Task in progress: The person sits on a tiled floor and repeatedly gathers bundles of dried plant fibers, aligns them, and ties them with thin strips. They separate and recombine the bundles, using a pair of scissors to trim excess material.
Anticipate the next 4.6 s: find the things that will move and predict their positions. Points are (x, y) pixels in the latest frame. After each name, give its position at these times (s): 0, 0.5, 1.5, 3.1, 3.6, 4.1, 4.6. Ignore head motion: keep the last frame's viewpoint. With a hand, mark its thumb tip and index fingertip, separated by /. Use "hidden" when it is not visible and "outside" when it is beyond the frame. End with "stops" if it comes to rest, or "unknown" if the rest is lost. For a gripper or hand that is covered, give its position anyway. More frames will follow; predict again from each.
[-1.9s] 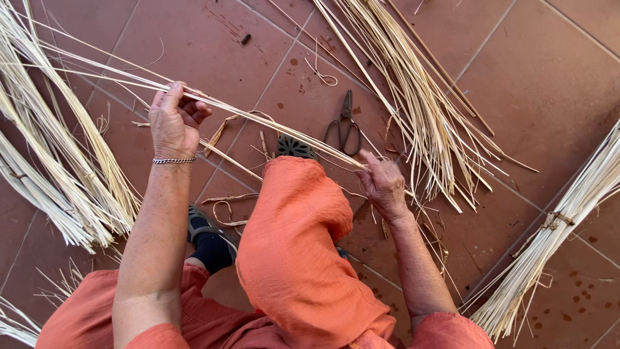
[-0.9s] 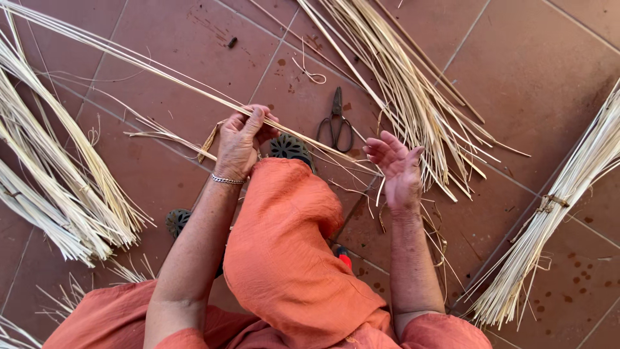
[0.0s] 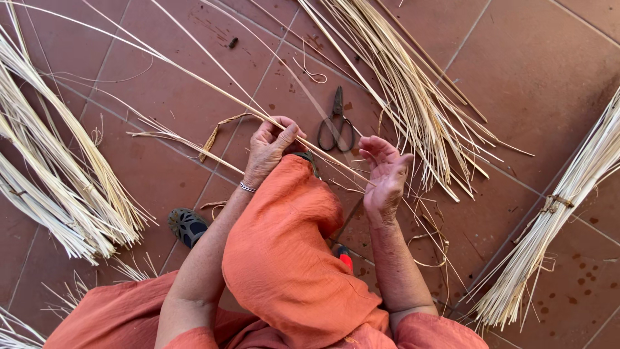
small bunch of long pale strips: (223, 93) (227, 98) (280, 82) outside hidden hidden hidden
short frayed pale strip: (194, 147) (194, 147) (194, 147) outside outside outside outside
left hand: (293, 127)/(293, 123) (299, 138)/(302, 132) (320, 139)/(323, 136) outside outside outside (139, 312)/(145, 303)
right hand: (405, 155)/(371, 141) (350, 174)/(347, 152) (349, 163)/(345, 153) (240, 7)/(228, 12) unknown

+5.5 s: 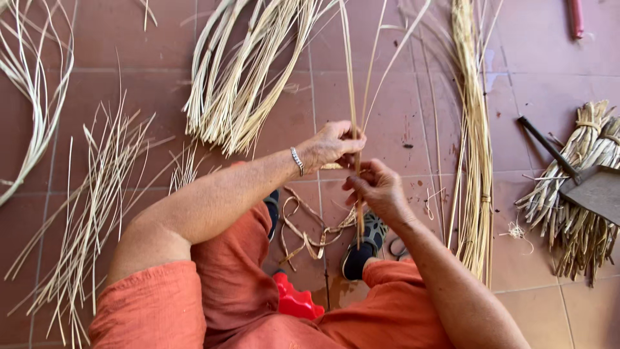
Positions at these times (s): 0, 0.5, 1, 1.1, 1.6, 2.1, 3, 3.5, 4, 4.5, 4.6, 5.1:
small bunch of long pale strips: (355, 92) (395, 115) (466, 178) (482, 188) (463, 157) (373, 109) (364, 117) (358, 111) (371, 114) (364, 103) (362, 100) (359, 102)
long split cane with dark node: hidden hidden hidden hidden hidden hidden hidden hidden (468, 200) (454, 193) (458, 193) (461, 193)
tied bundle of tan fibers: (477, 155) (477, 155) (477, 155) (477, 155) (477, 155) (477, 155) (477, 155) (477, 155) (477, 155) (477, 155) (477, 155) (507, 205)
left hand: (363, 142)/(361, 141) (371, 164)/(371, 160) (349, 202)/(366, 197) (349, 208)/(358, 203) (374, 218)/(377, 215) (372, 185)/(372, 187) (369, 133)/(367, 133) (368, 153)/(367, 155) (370, 171)/(370, 171) (359, 169)/(359, 168) (358, 168)/(358, 167) (354, 168)/(354, 168)
right hand: (351, 176)/(351, 168) (354, 188)/(351, 175) (526, 135)/(490, 132) (559, 135)/(530, 134) (603, 71)/(570, 63) (400, 72)/(411, 88) (369, 191)/(357, 189) (382, 179)/(358, 176) (410, 187)/(404, 184) (442, 245)/(446, 248) (446, 243)/(450, 246) (449, 238)/(454, 241)

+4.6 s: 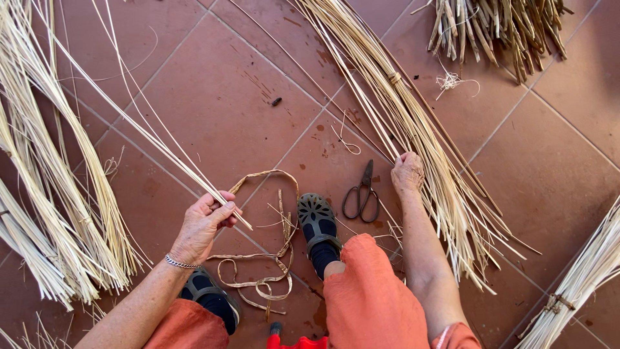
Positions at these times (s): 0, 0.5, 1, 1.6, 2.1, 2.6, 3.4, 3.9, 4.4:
small bunch of long pale strips: (155, 141) (156, 145) (153, 151) (154, 146) (149, 145) (144, 143) (79, 153) (107, 156) (127, 169)
long split cane with dark node: (364, 99) (367, 97) (367, 98) (356, 92) (347, 76) (324, 60) (307, 37) (272, 59) (192, 156)
tied bundle of tan fibers: (402, 102) (402, 101) (403, 99) (389, 97) stops
straight brown cane rod: (446, 136) (446, 136) (446, 136) (446, 136) (446, 136) (457, 135) (477, 128) stops
left hand: (230, 204)/(233, 199) (227, 208)/(230, 202) (225, 211)/(229, 204) (226, 208)/(230, 203) (227, 206)/(229, 202) (224, 205)/(227, 199) (170, 234)/(167, 206) (176, 250)/(176, 221) (210, 244)/(179, 203)
right hand: (395, 153)/(401, 153) (393, 146)/(401, 144) (388, 152)/(403, 139) (385, 153)/(395, 150) (390, 145)/(395, 139) (400, 160)/(396, 158) (408, 217)/(396, 220) (409, 250)/(399, 249) (260, 206)/(246, 209)

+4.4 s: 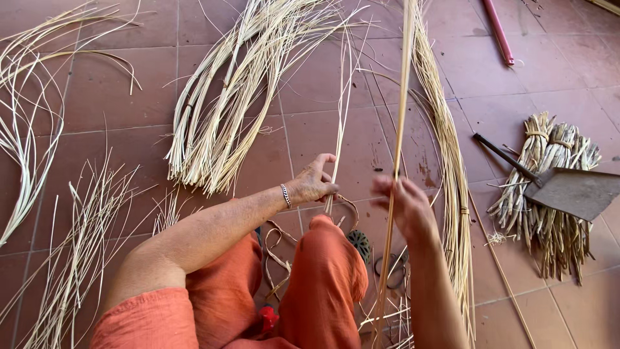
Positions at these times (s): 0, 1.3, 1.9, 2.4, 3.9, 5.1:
small bunch of long pale strips: (341, 126) (335, 75) (316, 67) (329, 106) (317, 140) (335, 146)
long split cane with dark node: (400, 136) (317, 90) (218, 77) (15, 70) hidden hidden
left hand: (336, 189)/(334, 160) (345, 198)/(335, 186) (246, 143)/(259, 137) (9, 58)/(40, 58) (328, 143)/(326, 147) (339, 157)/(343, 152)
right hand: (397, 181)/(383, 181) (316, 92)/(317, 94) (312, 93)/(320, 76) (333, 131)/(338, 118) (322, 180)/(315, 180) (348, 185)/(345, 185)

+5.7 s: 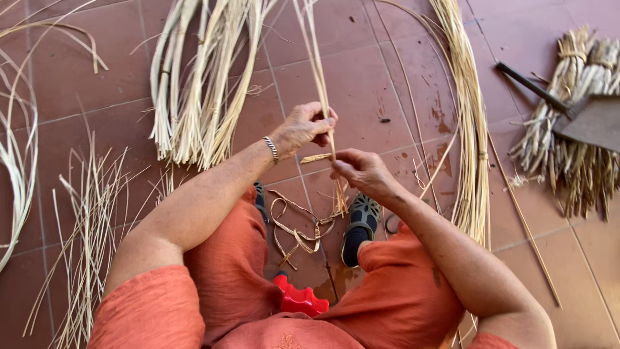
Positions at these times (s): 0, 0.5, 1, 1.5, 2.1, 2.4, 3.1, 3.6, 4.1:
small bunch of long pale strips: (323, 92) (322, 74) (328, 76) (333, 93) (329, 87) (324, 93) (333, 99) (241, 117) (212, 134)
single long thin pale strip: (441, 163) (441, 163) (426, 186) (422, 195) (497, 129) (431, 91) (376, 100) (314, 118) (270, 127)
left hand: (335, 120)/(336, 119) (324, 123)/(328, 126) (305, 118)/(312, 120) (313, 124)/(318, 131) (321, 117)/(326, 120) (315, 117)/(323, 122) (290, 142)/(294, 150) (94, 211)/(108, 209) (55, 262)/(72, 250)
right hand: (338, 164)/(332, 160) (314, 157)/(315, 158) (413, 216)/(413, 213) (397, 230)/(398, 234) (495, 127)/(498, 125) (446, 75)/(446, 77) (375, 99)/(377, 98) (388, 102)/(367, 113) (340, 96)/(327, 103)

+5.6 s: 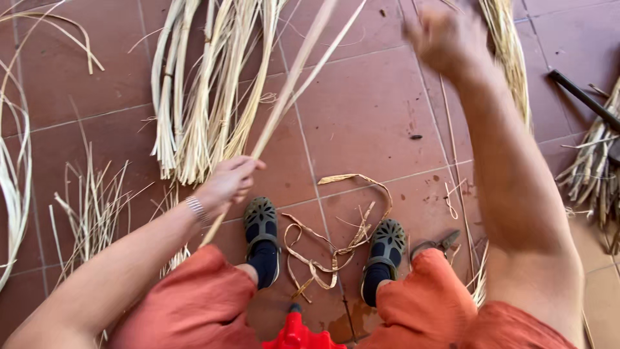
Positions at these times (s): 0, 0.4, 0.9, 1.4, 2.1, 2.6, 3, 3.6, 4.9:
small bunch of long pale strips: (291, 82) (369, 124) (393, 125) (387, 128) (382, 119) (386, 120) (381, 122) (379, 125) (426, 136)
loose bunch of tan fibers: hidden hidden (504, 201) (487, 210) (497, 197) (480, 195) (474, 194) (467, 205) (422, 163)
tied bundle of tan fibers: (512, 68) (512, 68) (566, 210) (538, 203) (538, 203) (538, 203) (538, 203) (538, 203) (513, 207)
left hand: (253, 163)/(262, 169) (349, 189)/(357, 186) (367, 195)/(372, 194) (362, 201)/(366, 200) (356, 202)/(360, 201) (362, 203)/(365, 202) (357, 204)/(360, 203) (356, 204)/(360, 204) (428, 189)/(419, 197)
right hand: (411, 31)/(422, 31) (437, 219)/(435, 217) (500, 241)/(525, 241) (466, 228)/(480, 225) (488, 218)/(494, 216) (465, 208)/(501, 204) (466, 205)/(477, 206) (450, 219)/(459, 218) (487, 220)/(526, 218)

